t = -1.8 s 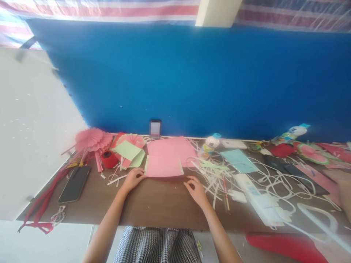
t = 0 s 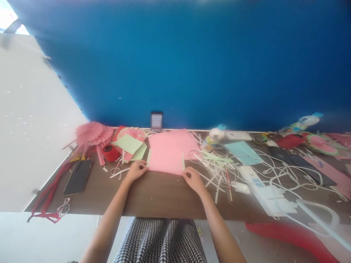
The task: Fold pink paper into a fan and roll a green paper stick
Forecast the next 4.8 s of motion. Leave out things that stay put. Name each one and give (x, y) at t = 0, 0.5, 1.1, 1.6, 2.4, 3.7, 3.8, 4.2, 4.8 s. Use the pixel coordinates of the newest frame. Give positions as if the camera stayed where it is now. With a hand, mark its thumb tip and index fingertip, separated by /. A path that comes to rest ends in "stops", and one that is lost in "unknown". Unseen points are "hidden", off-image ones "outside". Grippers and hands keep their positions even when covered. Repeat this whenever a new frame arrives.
left hand: (148, 167)/(147, 171) (149, 167)/(147, 171) (151, 172)/(160, 168) (162, 182)/(162, 169) (160, 181)/(162, 169) (159, 179)/(158, 167) (159, 179)/(158, 167) (156, 178)/(156, 167) (150, 173)/(153, 168)
right hand: (183, 172)/(184, 177) (183, 171)/(186, 176) (183, 171)/(184, 176) (166, 180)/(163, 171) (171, 182)/(170, 171) (183, 171)/(186, 173) (187, 170)/(188, 168) (184, 179)/(179, 175) (183, 176)/(183, 172)

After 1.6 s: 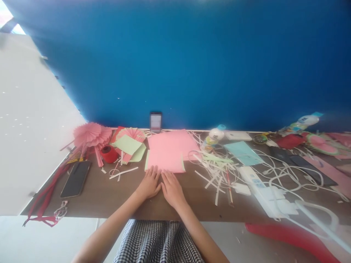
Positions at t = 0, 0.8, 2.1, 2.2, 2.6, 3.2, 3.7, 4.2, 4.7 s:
pink paper sheet with green edges: (165, 161) (165, 162) (165, 164) (165, 164) (165, 164) (166, 164) (166, 163) (169, 165) (166, 181)
left hand: (161, 184)/(161, 170) (160, 182)/(161, 170) (158, 181)/(158, 169) (158, 181)/(158, 169) (155, 179)/(156, 168) (150, 175)/(152, 169) (151, 173)/(152, 173) (153, 162)/(155, 164) (159, 160)/(159, 163)
right hand: (165, 182)/(162, 172) (170, 184)/(170, 172) (183, 172)/(185, 174) (186, 171)/(187, 170) (183, 181)/(179, 176) (183, 178)/(182, 174) (185, 177)/(177, 174) (187, 166)/(183, 166) (181, 169)/(181, 170)

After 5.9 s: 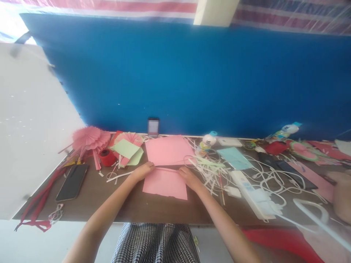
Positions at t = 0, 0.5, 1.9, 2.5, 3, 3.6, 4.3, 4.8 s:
pink paper sheet with green edges: (166, 183) (165, 184) (167, 189) (161, 184) (163, 175) (165, 166) stops
left hand: (151, 170)/(154, 171) (151, 172)/(152, 175) (160, 171)/(160, 174) (151, 168)/(150, 171) (151, 161)/(152, 162) (151, 174)/(154, 174) (155, 175)/(152, 176) (153, 172)/(147, 173)
right hand: (181, 174)/(176, 174) (180, 176)/(179, 179) (166, 172)/(166, 175) (176, 171)/(176, 173) (181, 163)/(178, 165) (172, 176)/(168, 176) (172, 177)/(174, 179) (177, 174)/(181, 178)

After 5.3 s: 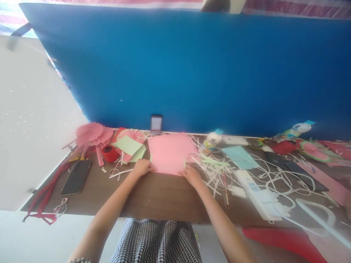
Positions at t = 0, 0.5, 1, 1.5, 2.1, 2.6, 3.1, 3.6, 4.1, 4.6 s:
pink paper sheet with green edges: (167, 164) (169, 164) (167, 164) (167, 164) (165, 164) (166, 165) (166, 176) stops
left hand: (156, 168)/(147, 170) (154, 169)/(151, 165) (161, 179)/(162, 170) (157, 174)/(159, 171) (150, 173)/(153, 171) (152, 164)/(155, 165) unknown
right hand: (179, 171)/(185, 175) (164, 179)/(163, 168) (168, 181)/(168, 171) (184, 178)/(182, 173) (174, 174)/(169, 171) (178, 167)/(177, 170) (178, 166)/(177, 168) (181, 166)/(178, 167) (184, 169)/(180, 170) (184, 172)/(181, 173)

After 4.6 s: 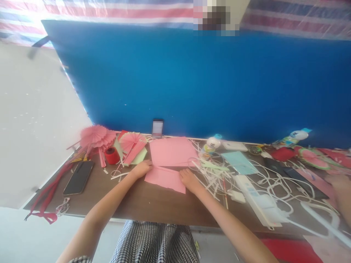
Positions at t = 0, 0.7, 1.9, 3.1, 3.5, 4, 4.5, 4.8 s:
pink paper sheet with green edges: (166, 179) (165, 180) (168, 183) (167, 179) (164, 179) (169, 181) (169, 165) (171, 171)
left hand: (151, 168)/(151, 171) (154, 168)/(155, 168) (167, 173)/(167, 173) (160, 168)/(156, 171) (159, 170)/(156, 171) (154, 169)/(153, 170) (160, 165)/(162, 162) (160, 175)/(161, 174)
right hand: (184, 175)/(181, 177) (178, 174)/(179, 175) (174, 171)/(174, 174) (186, 168)/(186, 168) (180, 171)/(179, 165) (187, 174)/(185, 173) (180, 167)/(175, 166) (175, 179)/(172, 180)

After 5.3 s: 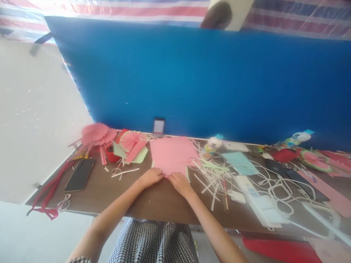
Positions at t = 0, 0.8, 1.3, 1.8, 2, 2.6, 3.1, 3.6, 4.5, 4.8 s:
pink paper sheet with green edges: (170, 169) (170, 171) (170, 172) (170, 171) (171, 171) (170, 171) (171, 172) (170, 171) (167, 177) (167, 176)
left hand: (162, 178)/(164, 177) (158, 174)/(153, 173) (158, 170)/(151, 173) (156, 172)/(153, 167) (156, 171)/(152, 167) (161, 182)/(164, 171) (161, 182)/(164, 172) (158, 175)/(164, 173) (159, 168)/(158, 170) (155, 168)/(156, 170)
right hand: (170, 178)/(169, 178) (183, 178)/(186, 182) (184, 176)/(188, 181) (179, 176)/(178, 174) (163, 182)/(163, 173) (166, 185)/(165, 174) (183, 189)/(182, 178) (185, 181)/(179, 178) (181, 171)/(179, 173) (184, 173)/(179, 174)

